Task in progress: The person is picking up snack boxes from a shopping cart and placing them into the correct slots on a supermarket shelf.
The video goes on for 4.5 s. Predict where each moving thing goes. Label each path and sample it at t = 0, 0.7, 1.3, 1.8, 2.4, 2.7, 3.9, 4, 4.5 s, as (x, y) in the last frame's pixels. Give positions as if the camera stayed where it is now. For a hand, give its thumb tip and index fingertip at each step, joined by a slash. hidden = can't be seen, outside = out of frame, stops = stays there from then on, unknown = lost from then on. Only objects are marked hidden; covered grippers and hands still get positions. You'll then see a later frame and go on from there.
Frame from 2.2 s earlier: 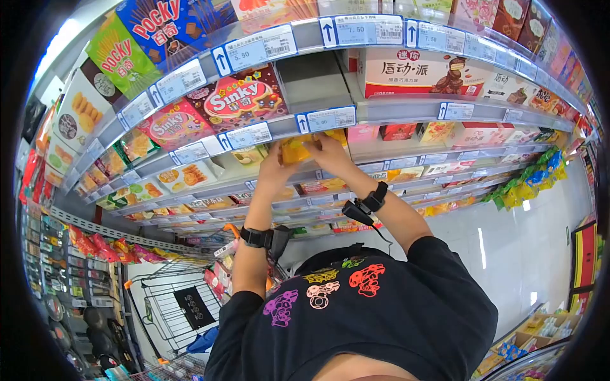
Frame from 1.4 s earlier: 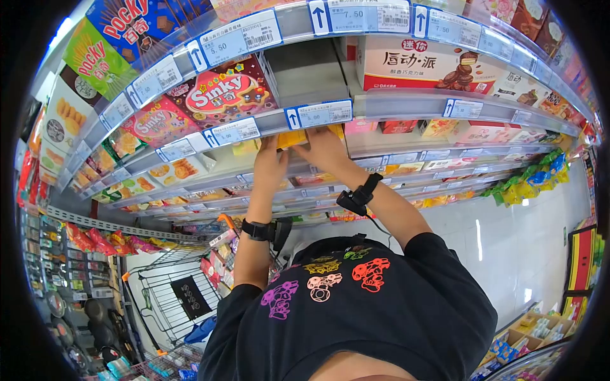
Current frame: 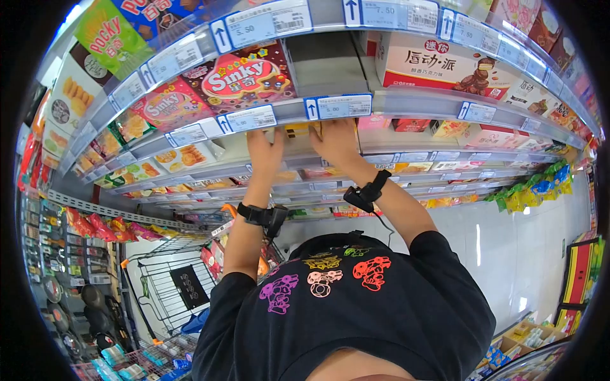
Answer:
left hand: (279, 129)/(267, 118) (237, 127)/(238, 127) (245, 139)/(238, 126) (232, 130)/(230, 122) (246, 142)/(242, 125) (249, 136)/(244, 124) (244, 136)/(245, 130) stops
right hand: (314, 126)/(319, 112) (246, 124)/(249, 117) (253, 144)/(250, 139) (259, 122)/(262, 116) (263, 133)/(259, 110) (257, 123)/(260, 116) (263, 131)/(262, 121) (264, 134)/(262, 122) (266, 138)/(268, 126)

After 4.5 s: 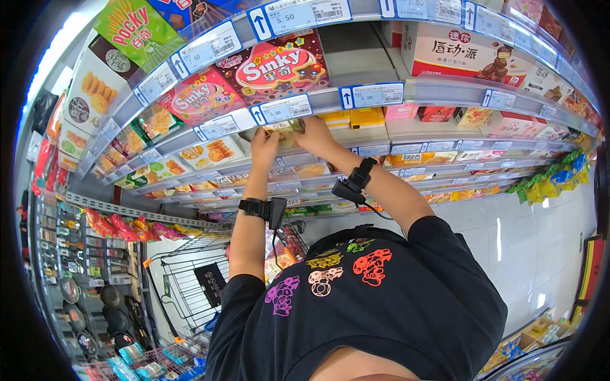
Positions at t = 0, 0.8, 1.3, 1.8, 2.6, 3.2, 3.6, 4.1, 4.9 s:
pink strawberry biscuit stick box: hidden hidden hidden hidden (261, 267) (271, 266) (255, 267) (230, 262) (196, 226)
left hand: (276, 131)/(273, 127) (279, 134)/(273, 124) (280, 134)/(270, 122) (246, 191)/(232, 183) (258, 271)/(263, 274) (272, 271)/(274, 274) (249, 268)/(254, 272) (226, 270)/(230, 269) (183, 238)/(187, 223)
right hand: (295, 130)/(297, 118) (295, 136)/(299, 120) (291, 137)/(298, 118) (274, 190)/(267, 180) (261, 266)/(265, 266) (273, 278)/(279, 276) (258, 265)/(263, 269) (230, 257)/(229, 256) (211, 231)/(211, 213)

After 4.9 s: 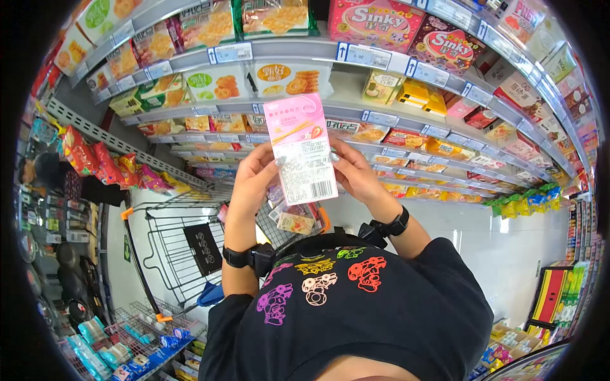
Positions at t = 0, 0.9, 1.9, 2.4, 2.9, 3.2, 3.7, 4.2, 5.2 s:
pink strawberry biscuit stick box: (300, 150) (308, 147) (328, 145) (399, 151) (479, 154) (476, 135) (472, 115) (467, 113) (465, 115)
left hand: (280, 161)/(284, 145) (289, 173)/(287, 160) (321, 160)/(313, 132) (404, 171)/(401, 146) (472, 160)/(488, 143) (475, 141)/(489, 129) (466, 122)/(468, 110) (459, 116)/(458, 107) (459, 113)/(454, 109)
right hand: (329, 158)/(319, 139) (337, 138)/(293, 154) (344, 161)/(338, 125) (411, 182)/(424, 138) (476, 145)/(497, 140) (472, 129)/(495, 128) (462, 123)/(494, 122) (459, 119)/(487, 117) (462, 118)/(487, 116)

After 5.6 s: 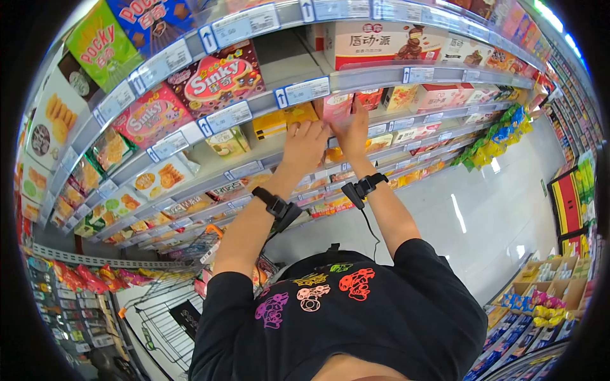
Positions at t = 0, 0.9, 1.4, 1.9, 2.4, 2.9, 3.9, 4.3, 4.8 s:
cream biscuit box with orange picture: hidden (236, 280) (249, 276) (254, 282) stops
purple Sinky box: hidden (235, 269) (235, 269) (233, 268) (222, 271) (177, 276) (164, 286) (148, 294) (163, 285)
left hand: (324, 139)/(326, 129) (228, 303)/(223, 299) (226, 300)/(225, 300) (229, 283)/(233, 283) (221, 284)/(223, 282) (183, 294)/(169, 289) (170, 286)/(150, 263) (139, 308)/(140, 263) (151, 305)/(141, 256)
right hand: (329, 121)/(356, 99) (231, 288)/(228, 281) (240, 289)/(242, 285) (235, 267)/(236, 253) (224, 267)/(226, 259) (197, 275)/(189, 259) (180, 306)/(147, 268) (162, 279)/(153, 243) (162, 279)/(159, 251)

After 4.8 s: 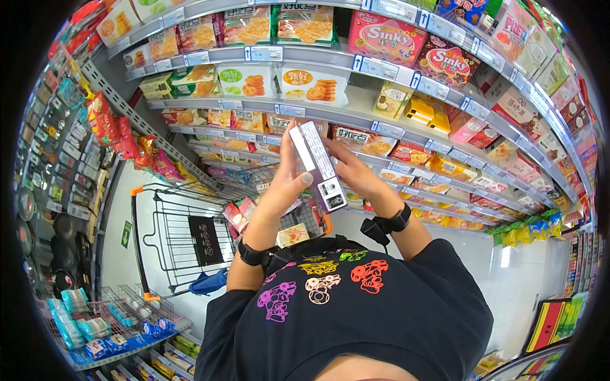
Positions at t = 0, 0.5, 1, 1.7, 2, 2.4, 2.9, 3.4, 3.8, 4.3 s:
purple Sinky box: (317, 167) (325, 178) (325, 180) (333, 157) (372, 171) (445, 138) (492, 159) (515, 137) (509, 145) (503, 123)
left hand: (308, 176)/(293, 128) (331, 195)/(296, 150) (329, 195)/(293, 144) (318, 172)/(308, 140) (361, 182)/(369, 160) (428, 147)/(423, 124) (474, 142)/(474, 126) (484, 118)/(484, 91) (474, 103)/(470, 75) (478, 115)/(484, 79)
right hand: (327, 160)/(317, 137) (330, 164)/(308, 164) (330, 167)/(312, 157) (347, 176)/(354, 142) (385, 182)/(392, 151) (464, 168)/(491, 146) (512, 164)/(527, 149) (516, 147)/(527, 140) (511, 153)/(525, 146) (510, 134)/(524, 126)

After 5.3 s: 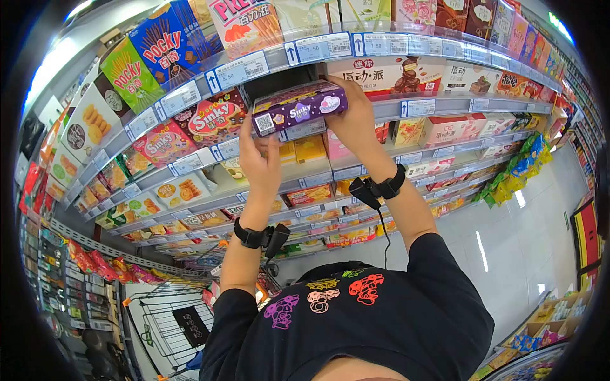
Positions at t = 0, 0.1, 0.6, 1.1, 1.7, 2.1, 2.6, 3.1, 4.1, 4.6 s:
purple Sinky box: (299, 108) (297, 107) (286, 93) (292, 90) (290, 88) (294, 90) (292, 88) (289, 83) (274, 80) (271, 84)
left hand: (274, 135)/(250, 117) (269, 132)/(246, 115) (273, 123)/(250, 103) (304, 128)/(284, 94) (295, 114)/(269, 82) (280, 105)/(261, 78) (287, 105)/(268, 77) (295, 105)/(272, 72) (269, 123)/(260, 113) (268, 127)/(258, 115)
right hand: (332, 110)/(333, 79) (328, 109)/(334, 79) (324, 98)/(331, 83) (321, 109)/(328, 77) (319, 100)/(317, 73) (316, 103)/(318, 74) (306, 99)/(322, 68) (299, 97)/(319, 67) (282, 84)/(305, 74) (286, 77)/(312, 65)

